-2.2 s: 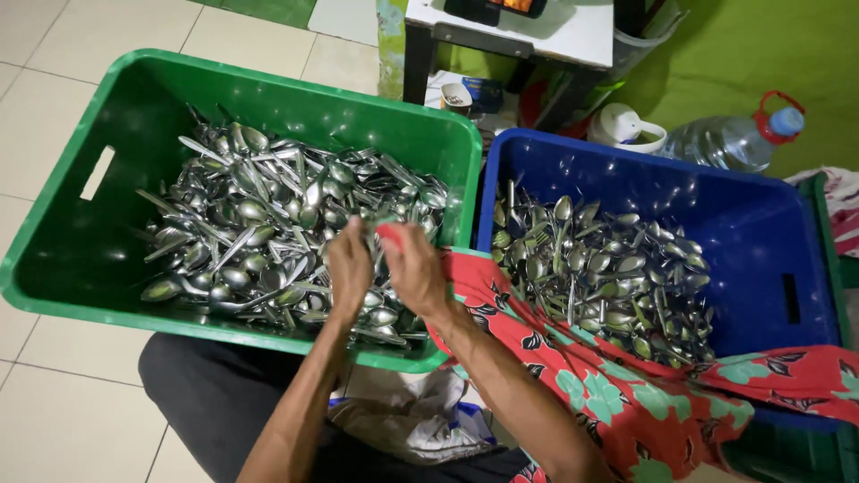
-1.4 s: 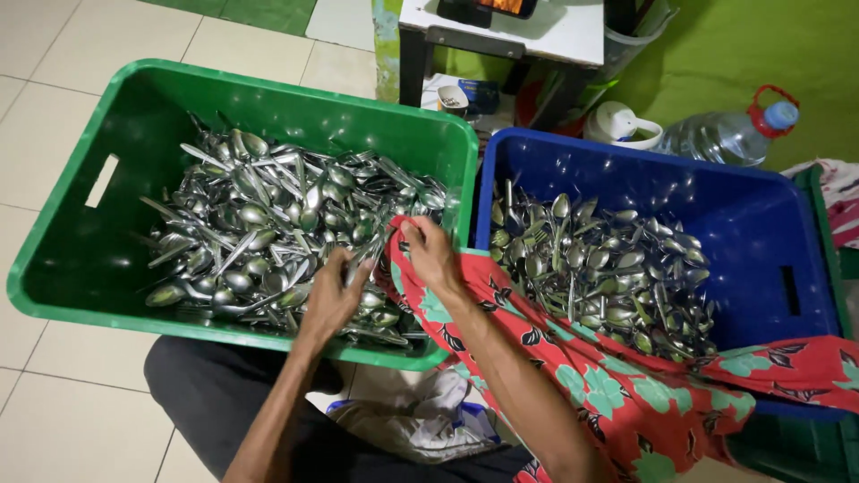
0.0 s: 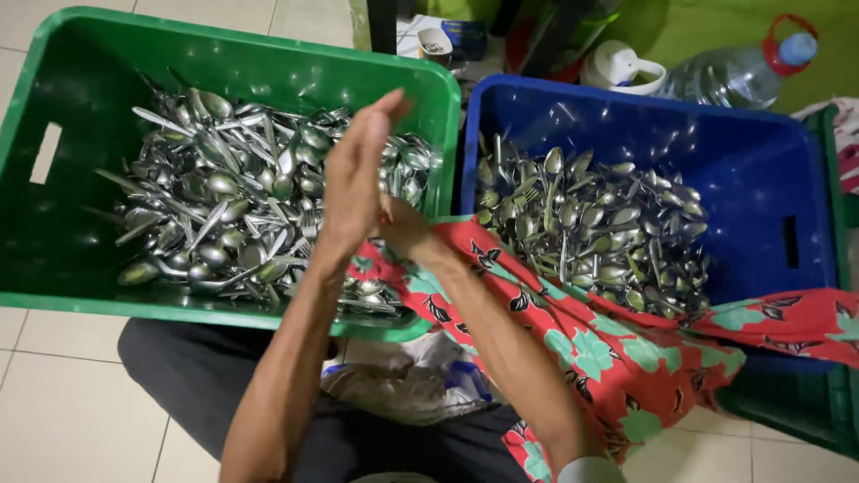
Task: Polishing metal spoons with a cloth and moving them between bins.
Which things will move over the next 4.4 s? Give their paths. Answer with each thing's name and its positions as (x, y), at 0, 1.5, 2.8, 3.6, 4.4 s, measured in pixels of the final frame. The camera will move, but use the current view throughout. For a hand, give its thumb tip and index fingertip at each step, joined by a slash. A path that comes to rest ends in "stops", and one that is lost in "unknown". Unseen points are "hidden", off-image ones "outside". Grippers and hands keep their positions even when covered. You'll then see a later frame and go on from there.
red floral cloth: (577, 342) (573, 340) (596, 328) (601, 339) (596, 345)
metal spoon: hidden hidden hidden (292, 184) (348, 217)
left hand: (370, 126)/(390, 99) (368, 217)/(368, 211) (276, 163)/(286, 153) (306, 199)/(310, 201) (346, 231)/(348, 250)
right hand: (362, 233)/(360, 214) (380, 211)/(381, 179) (371, 236)/(379, 219) (377, 212)/(380, 195) (378, 209)/(372, 201)

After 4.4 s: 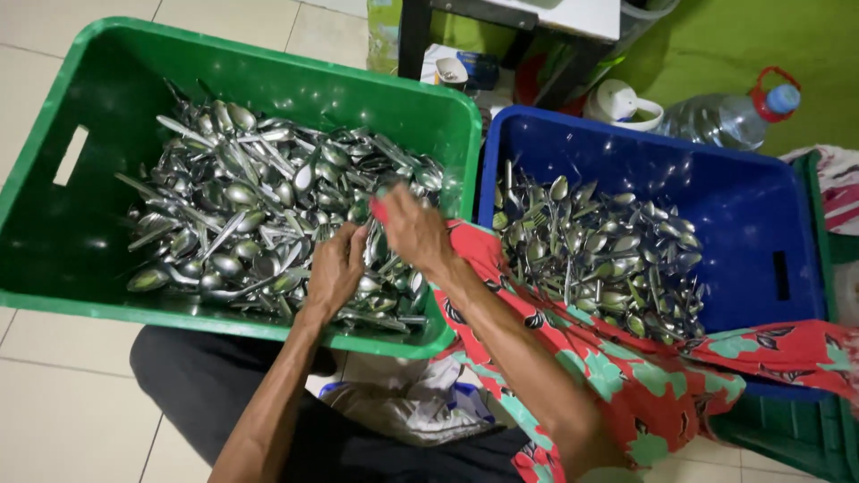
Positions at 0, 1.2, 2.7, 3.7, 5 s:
left hand: (364, 236)/(364, 254) (364, 233)/(367, 253) (352, 237)/(360, 257) (357, 248)/(360, 247) (384, 249)/(381, 204)
right hand: (393, 218)/(388, 209) (399, 208)/(395, 195) (387, 209)/(374, 187) (383, 215)/(375, 211) (381, 197)/(384, 209)

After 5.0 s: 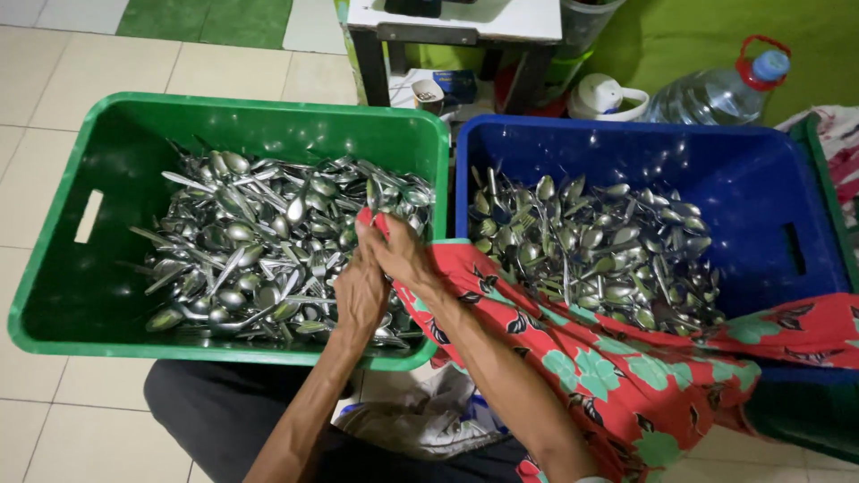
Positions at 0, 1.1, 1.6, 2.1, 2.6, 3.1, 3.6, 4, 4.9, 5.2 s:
metal spoon: hidden hidden (330, 259) (331, 254) (360, 246) hidden hidden hidden hidden hidden
left hand: (375, 273)/(368, 231) (326, 208)/(351, 205) (274, 198)/(299, 204) (286, 195)/(293, 205) (342, 205)/(371, 212) (325, 218)/(335, 232) (431, 177)/(429, 170) (417, 226)/(415, 222) (418, 240)/(417, 243) (387, 237)/(400, 228)
right hand: (367, 225)/(372, 235) (354, 258)/(347, 248) (371, 251)/(368, 252) (354, 276)/(367, 281) (370, 242)/(367, 232) (374, 275)/(380, 277) (383, 300)/(388, 301) (376, 297)/(379, 303) (373, 310)/(382, 311) (376, 306)/(383, 311)

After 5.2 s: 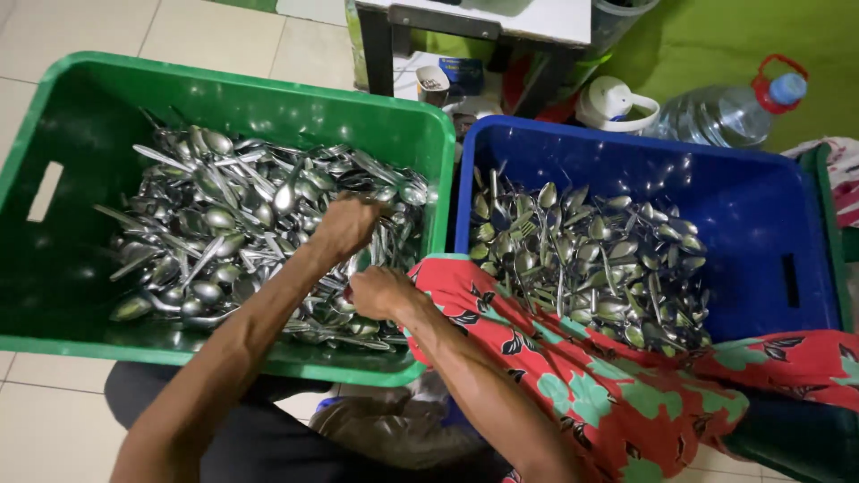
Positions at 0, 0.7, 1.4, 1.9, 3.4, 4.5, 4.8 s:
red floral cloth: (577, 376) (570, 383) (575, 378) (576, 378) (566, 374) (477, 347) (479, 358)
metal spoon: (380, 208) (293, 258) (358, 222) (346, 215) (326, 213) (313, 210) (337, 194)
left hand: (373, 221)/(388, 212) (309, 199)/(293, 213) (362, 239)/(370, 240) (334, 240)/(349, 250) (319, 244)/(328, 253) (311, 247)/(325, 262) (328, 232)/(351, 249)
right hand: (359, 297)/(366, 301) (357, 234)/(364, 230) (373, 225)/(378, 237) (378, 202)/(373, 189) (386, 213)/(392, 215) (492, 300)/(471, 295) (448, 235)/(439, 220)

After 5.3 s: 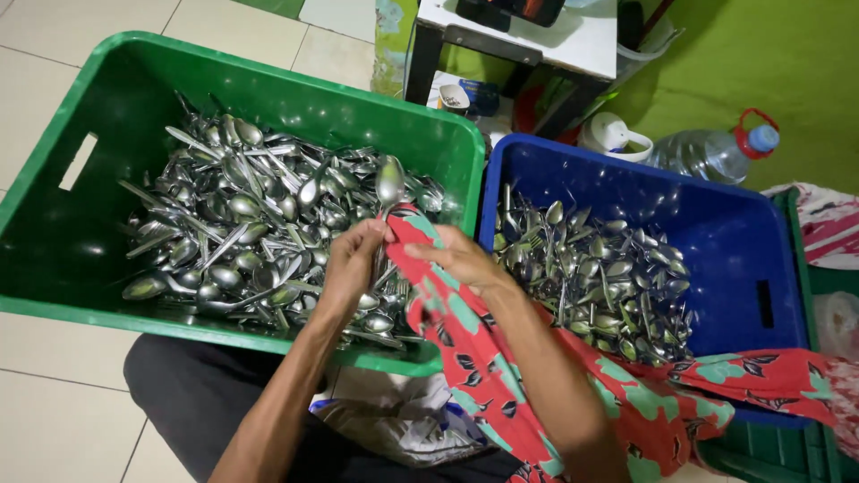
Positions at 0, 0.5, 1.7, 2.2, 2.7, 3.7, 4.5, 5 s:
red floral cloth: (523, 369) (573, 364) (580, 361) (572, 363) (573, 357) (568, 355) (575, 363) (587, 376)
metal spoon: (388, 196) (361, 208) (381, 221) (364, 230) (364, 227) (389, 188) (437, 167) (484, 142)
left hand: (380, 236)/(393, 244) (353, 231)/(364, 243) (361, 243)/(375, 259) (354, 238)/(366, 255) (367, 253)/(363, 255) (380, 219)/(395, 233) (382, 240)/(375, 217) (450, 289)/(448, 278)
right hand: (414, 248)/(409, 231) (426, 173)/(429, 168) (416, 190)/(422, 183) (380, 219)/(374, 204) (391, 208)/(387, 202) (416, 185)/(418, 190) (441, 174)/(429, 183) (487, 160)/(469, 171)

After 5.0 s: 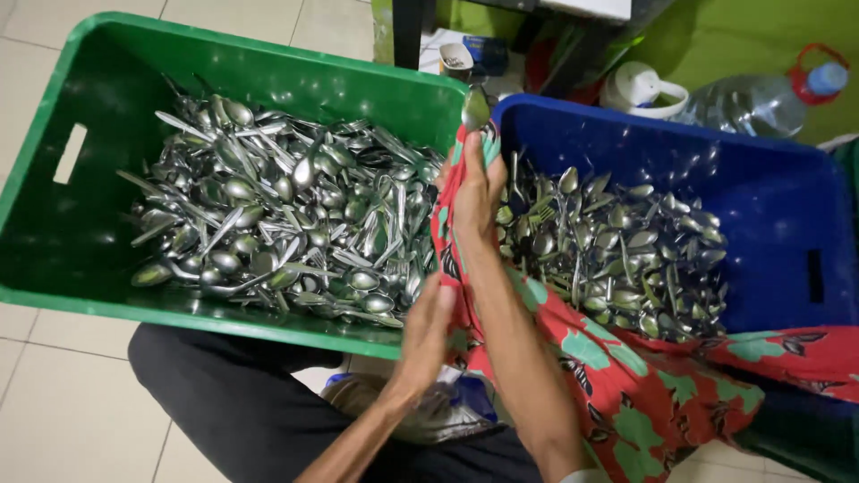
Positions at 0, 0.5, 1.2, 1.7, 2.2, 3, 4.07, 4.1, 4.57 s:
red floral cloth: (591, 362) (585, 354) (569, 353) (567, 352) (579, 366) (580, 357) stops
metal spoon: (474, 118) (418, 139) (310, 181) (338, 203) (348, 219) (352, 208) (379, 211) (381, 213) (362, 212)
left hand: (442, 277)/(444, 263) (392, 229)/(404, 226) (276, 170)/(291, 174) (319, 177)/(338, 181) (340, 216)/(353, 243) (348, 226)/(366, 237) (380, 233)/(375, 251) (378, 230)/(370, 239) (357, 181)/(380, 179)
right hand: (478, 137)/(460, 150) (429, 151)/(425, 153) (340, 238)/(355, 235) (343, 229)/(362, 224) (358, 214)/(351, 200) (376, 197)/(377, 190) (370, 210)/(374, 211) (376, 206)/(379, 209) (361, 227)/(368, 238)

